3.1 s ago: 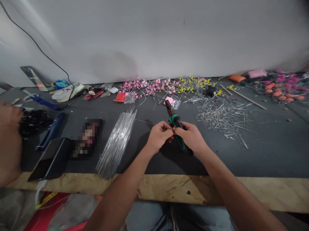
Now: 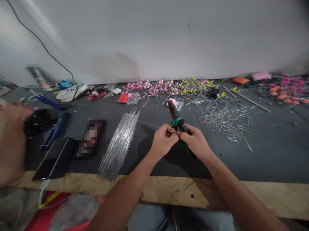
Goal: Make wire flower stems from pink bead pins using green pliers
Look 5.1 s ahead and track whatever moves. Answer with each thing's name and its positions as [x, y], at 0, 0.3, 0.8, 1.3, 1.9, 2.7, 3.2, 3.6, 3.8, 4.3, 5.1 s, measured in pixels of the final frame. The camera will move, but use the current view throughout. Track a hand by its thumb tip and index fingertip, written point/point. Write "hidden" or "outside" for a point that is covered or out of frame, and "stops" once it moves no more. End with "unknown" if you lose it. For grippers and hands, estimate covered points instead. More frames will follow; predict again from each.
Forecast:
green-handled pliers: [180, 126] [181, 125] [180, 126] [180, 126] [181, 127] [181, 127] [181, 130] [181, 131] [181, 131] [178, 132] [195, 127]
thin silver wire stem: [157, 127] [157, 128] [156, 132] [155, 132] [157, 128] [157, 126] [158, 123] [158, 122] [158, 122] [154, 128] [175, 128]
left hand: [177, 135]/[174, 134] [178, 135]/[175, 134] [178, 136]/[174, 136] [178, 137]/[174, 136] [177, 137]/[173, 135] [178, 134]/[176, 134] [177, 133]/[178, 131] [177, 133]/[178, 131] [176, 133]/[177, 131] [163, 124]/[161, 123] [175, 129]/[171, 128]
right hand: [178, 133]/[176, 133] [179, 132]/[175, 130] [178, 132]/[177, 133] [178, 132]/[176, 133] [178, 135]/[178, 137] [179, 131]/[177, 132] [178, 130]/[178, 133] [178, 131]/[178, 134] [178, 131]/[177, 134] [176, 134]/[172, 134] [182, 129]/[179, 124]

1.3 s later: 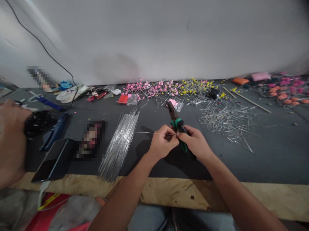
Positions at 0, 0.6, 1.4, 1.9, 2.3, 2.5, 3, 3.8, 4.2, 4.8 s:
green-handled pliers: [179, 127] [180, 128] [181, 128] [180, 131] [180, 132] [181, 132] [178, 133] [195, 128] stops
thin silver wire stem: [155, 133] [157, 129] [157, 127] [158, 124] [158, 123] [157, 123] [153, 129] [175, 129] stops
left hand: [177, 138]/[174, 137] [177, 138]/[173, 136] [178, 135]/[175, 135] [177, 134]/[178, 132] [176, 134]/[177, 132] [176, 134]/[177, 132] [162, 125]/[160, 124] [174, 130]/[171, 129] [175, 130]/[172, 129] [171, 132]/[170, 128]
right hand: [178, 134]/[175, 134] [178, 136]/[178, 138] [178, 132]/[176, 133] [178, 131]/[177, 134] [177, 132]/[177, 135] [177, 132]/[177, 135] [176, 135]/[172, 135] [182, 130]/[178, 125] [178, 129]/[175, 128] [175, 131]/[174, 130]

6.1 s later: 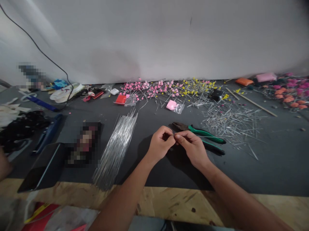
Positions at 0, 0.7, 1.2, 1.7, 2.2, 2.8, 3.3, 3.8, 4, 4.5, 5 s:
thin silver wire stem: [175, 135] [175, 135] [174, 136] [174, 135] [176, 133] [178, 132] [183, 133] [183, 134] [183, 133] [182, 133] [176, 133]
right hand: [176, 136]/[175, 137] [177, 136]/[175, 137] [177, 137]/[175, 137] [176, 137]/[175, 137] [178, 135]/[176, 136] [180, 134]/[178, 133] [180, 134]/[180, 134] [179, 136]/[179, 134] [179, 135]/[181, 133] [179, 135]/[181, 133] [178, 137]/[174, 133]

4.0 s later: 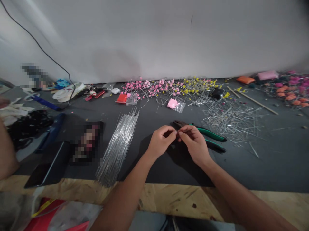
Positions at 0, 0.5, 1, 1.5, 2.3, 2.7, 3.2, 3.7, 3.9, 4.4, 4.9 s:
thin silver wire stem: [183, 131] [183, 131] [177, 131] [176, 132] [185, 130] [189, 130] [180, 131] [178, 133] [178, 132] [182, 131] [183, 131]
right hand: [180, 133]/[182, 131] [180, 133]/[182, 131] [179, 135]/[175, 131] [178, 136]/[174, 131] [181, 132]/[178, 130] stops

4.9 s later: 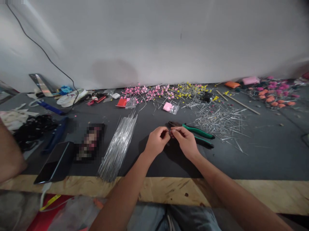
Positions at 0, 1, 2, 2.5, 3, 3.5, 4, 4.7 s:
green-handled pliers: [192, 131] [192, 131] [200, 137] [204, 137] stops
thin silver wire stem: [176, 130] [177, 125] [167, 115] [172, 132] [174, 134] [180, 152] [181, 151] [182, 155]
left hand: [167, 134]/[169, 133] [168, 133]/[169, 133] [159, 128]/[157, 127] [167, 134]/[167, 130] [166, 134]/[170, 132] [169, 133]/[170, 131] [169, 133]/[170, 132] [168, 135]/[169, 134]
right hand: [174, 131]/[171, 130] [173, 132]/[172, 129] [206, 147]/[206, 141] [176, 136]/[175, 128] [174, 133]/[171, 133] [171, 136]/[171, 135] [171, 135]/[172, 139] [171, 136]/[172, 140]

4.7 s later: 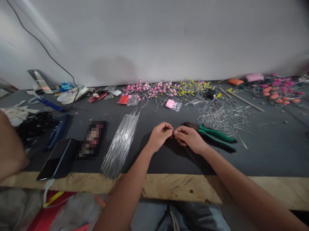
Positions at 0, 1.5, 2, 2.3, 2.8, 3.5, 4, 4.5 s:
thin silver wire stem: [187, 151] [186, 152] [183, 150] [185, 152] [183, 146] [181, 132] [189, 123] [189, 119]
left hand: [172, 132]/[173, 130] [173, 130]/[174, 129] [169, 127]/[169, 127] [171, 131]/[173, 131] [171, 131]/[172, 130] [173, 129]/[175, 129] [174, 134]/[176, 134] [175, 137]/[177, 137]
right hand: [175, 132]/[176, 136] [176, 133]/[176, 135] [174, 136]/[173, 135] [175, 134]/[174, 135] [180, 138]/[174, 132] [177, 134]/[174, 130] stops

